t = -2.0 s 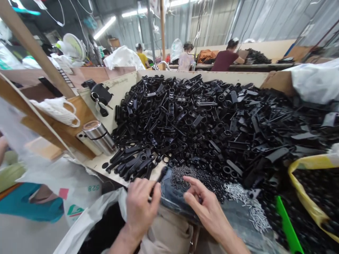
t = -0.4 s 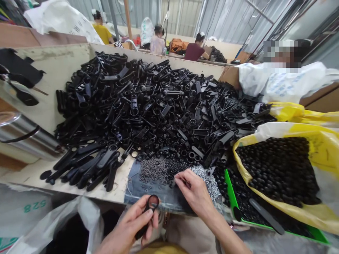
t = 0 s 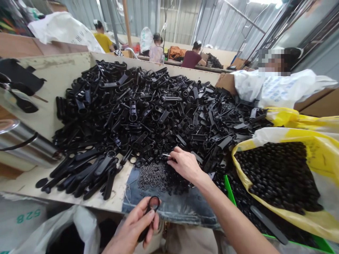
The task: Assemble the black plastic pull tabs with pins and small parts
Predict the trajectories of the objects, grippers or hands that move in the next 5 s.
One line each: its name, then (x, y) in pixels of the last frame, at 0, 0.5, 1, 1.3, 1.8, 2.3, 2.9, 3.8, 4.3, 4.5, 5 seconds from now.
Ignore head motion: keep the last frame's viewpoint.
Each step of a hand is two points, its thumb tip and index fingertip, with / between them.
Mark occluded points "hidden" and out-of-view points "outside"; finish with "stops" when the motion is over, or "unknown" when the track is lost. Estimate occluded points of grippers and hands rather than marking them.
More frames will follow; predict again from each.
black plastic pull tab: (148, 219) (149, 211) (161, 196) (161, 202) (162, 208) (166, 217) (153, 211) (147, 201) (145, 196) (146, 195) (142, 197)
thin metal pick tool: (167, 156) (189, 159) (190, 185) (193, 204) (188, 210) (189, 216) (176, 203) (176, 216) (198, 202) (189, 200) (185, 195)
small black plastic ring insert: hidden hidden (173, 187) (174, 196) (169, 201) hidden hidden hidden hidden hidden hidden
left hand: (158, 206)/(159, 203) (160, 192)/(158, 192) (170, 180)/(167, 178) (171, 199)/(169, 190) (168, 210)/(164, 195) (169, 218)/(175, 207) (158, 215)/(156, 198) unknown
right hand: (171, 160)/(170, 162) (177, 165)/(178, 170) (176, 186)/(173, 185) (178, 196)/(171, 192) (175, 201)/(169, 201) (176, 211)/(173, 198) (161, 199)/(156, 195) (161, 215)/(157, 201) (187, 195)/(181, 196) (183, 194)/(178, 197) (178, 193)/(176, 199)

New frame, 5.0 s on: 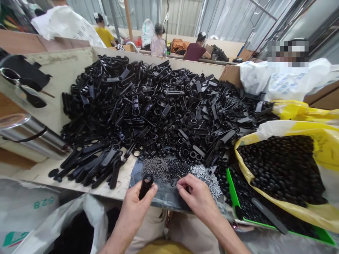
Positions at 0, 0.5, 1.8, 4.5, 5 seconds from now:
black plastic pull tab: (145, 187) (149, 190) (155, 191) (151, 194) (151, 194)
thin metal pick tool: (186, 186) (179, 183) (185, 197) (158, 202) (156, 199)
left hand: (157, 184)/(155, 189) (164, 187)/(158, 196) (168, 191)/(160, 197) (153, 196)/(153, 187) unknown
right hand: (179, 184)/(178, 190) (165, 187)/(164, 190) (169, 195)/(166, 194) (171, 204)/(158, 194) (166, 204)/(158, 198)

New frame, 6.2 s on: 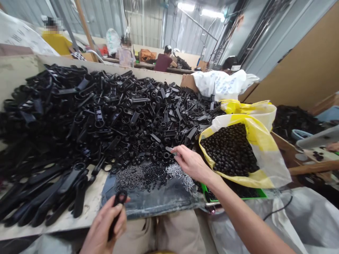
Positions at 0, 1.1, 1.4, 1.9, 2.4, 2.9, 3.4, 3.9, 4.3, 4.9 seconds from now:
black plastic pull tab: (116, 214) (121, 194) (122, 196) (127, 196) (139, 206) (144, 202) (128, 201) (30, 199) hidden hidden
thin metal pick tool: hidden (154, 194) (153, 194) (151, 194) (149, 194) (147, 192) (145, 191) (108, 160) (130, 158) (157, 156)
flat black plastic cover strip: (171, 151) (131, 202) (130, 204) (129, 200) hidden hidden hidden hidden hidden hidden
left hand: (122, 199)/(124, 199) (126, 194)/(125, 183) (125, 192)/(126, 185) (132, 194)/(133, 186) (141, 220)/(142, 198) (137, 213)/(142, 220) (116, 210)/(123, 213) (38, 187)/(43, 181) (59, 194)/(47, 180) (131, 185)/(140, 179)
right hand: (177, 155)/(172, 153) (136, 200)/(141, 208) (135, 202)/(139, 209) (136, 201)/(142, 211) (132, 209)/(135, 204) (143, 199)/(147, 202) (126, 204)/(125, 199) (109, 163)/(104, 159) (98, 153)/(98, 152) (161, 156)/(158, 159)

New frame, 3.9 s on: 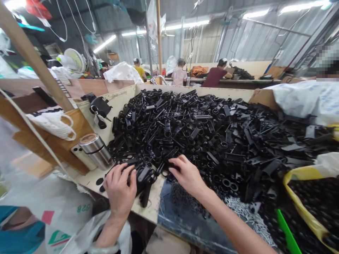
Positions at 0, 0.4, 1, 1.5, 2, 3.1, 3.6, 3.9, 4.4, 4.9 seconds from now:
black plastic pull tab: hidden hidden (193, 216) (192, 224) (192, 232) (196, 239) (198, 233) (200, 234) (206, 239) (194, 239)
thin metal pick tool: (172, 165) (189, 170) (216, 177) hidden hidden (226, 246) (225, 243) (226, 250) (223, 232) (218, 237)
small black plastic ring insert: hidden hidden hidden (208, 208) (203, 219) (201, 233) hidden hidden hidden hidden
left hand: (133, 170)/(134, 167) (146, 181)/(143, 169) (195, 200)/(200, 197) (192, 200)/(201, 208) (196, 212)/(199, 213) (213, 249)/(210, 234) (206, 232)/(206, 228) (207, 236)/(207, 225) (202, 245)/(209, 227) (205, 247)/(195, 228)
right hand: (172, 169)/(168, 163) (167, 157)/(166, 156) (222, 179)/(217, 182) (213, 204)/(210, 208) (206, 223)/(199, 213) (207, 231)/(202, 233) (208, 232)/(203, 225) (210, 237)/(206, 236) (213, 234)/(206, 223) (202, 226)/(193, 222)

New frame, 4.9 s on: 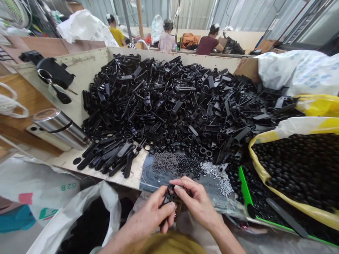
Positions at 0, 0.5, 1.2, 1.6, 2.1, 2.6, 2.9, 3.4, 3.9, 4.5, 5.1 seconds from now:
black plastic pull tab: (168, 196) (167, 199) (162, 176) (164, 179) (160, 180) (161, 182) (164, 184) (166, 191) (166, 191) (167, 190) (163, 187)
thin metal pick tool: (188, 192) (187, 196) (203, 191) (194, 185) (196, 187) (190, 192) (193, 193) (193, 197) (186, 196) (183, 197) (171, 194)
left hand: (176, 200)/(172, 189) (174, 200)/(175, 193) (161, 177)/(161, 180) (158, 180)/(164, 179) (169, 177)/(168, 181) (174, 181)/(173, 184) (179, 185)/(173, 190) (178, 188)/(170, 193) (172, 200)/(168, 184) (168, 198)/(167, 185) (164, 190)/(163, 183)
right hand: (176, 186)/(169, 184) (173, 194)/(167, 186) (193, 185)/(188, 188) (188, 178)/(184, 183) (184, 180)/(181, 183) (179, 184)/(175, 187) (179, 187)/(177, 192) (182, 191)/(178, 189) (174, 191)/(171, 190) (172, 189)/(172, 199) (181, 201)/(168, 187)

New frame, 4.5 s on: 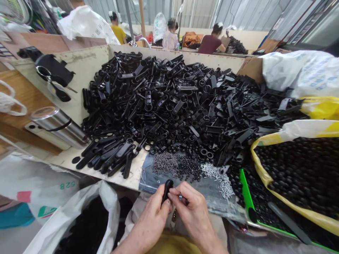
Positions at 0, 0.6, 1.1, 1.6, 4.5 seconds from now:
black plastic pull tab: (166, 191) (163, 189) (163, 189) (164, 188) (162, 180)
thin metal pick tool: (183, 200) (170, 196) (169, 195) (168, 195) hidden
left hand: (167, 200)/(167, 186) (164, 192)/(163, 184) (165, 191)/(166, 186) (165, 192)/(164, 185) (162, 186)/(162, 173)
right hand: (172, 191)/(172, 202) (180, 203)/(168, 189) (181, 206)/(167, 193) (177, 204)/(164, 190) (180, 184)/(172, 179)

